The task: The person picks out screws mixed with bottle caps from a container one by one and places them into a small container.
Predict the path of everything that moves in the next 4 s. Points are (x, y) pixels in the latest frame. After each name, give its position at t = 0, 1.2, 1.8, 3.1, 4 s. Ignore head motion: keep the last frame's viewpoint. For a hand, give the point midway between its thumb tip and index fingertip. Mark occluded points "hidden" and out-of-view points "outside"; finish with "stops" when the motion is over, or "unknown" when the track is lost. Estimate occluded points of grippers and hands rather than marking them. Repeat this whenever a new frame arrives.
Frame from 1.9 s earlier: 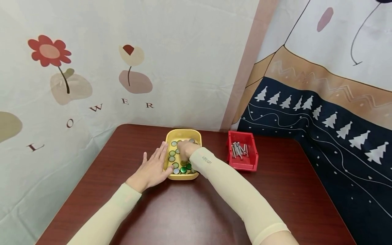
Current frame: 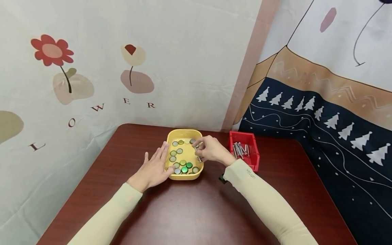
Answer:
long silver screw: (198, 152) (226, 151) (234, 151) (238, 151) (239, 156)
right hand: (188, 152) (218, 147) (227, 146) (233, 145) unknown

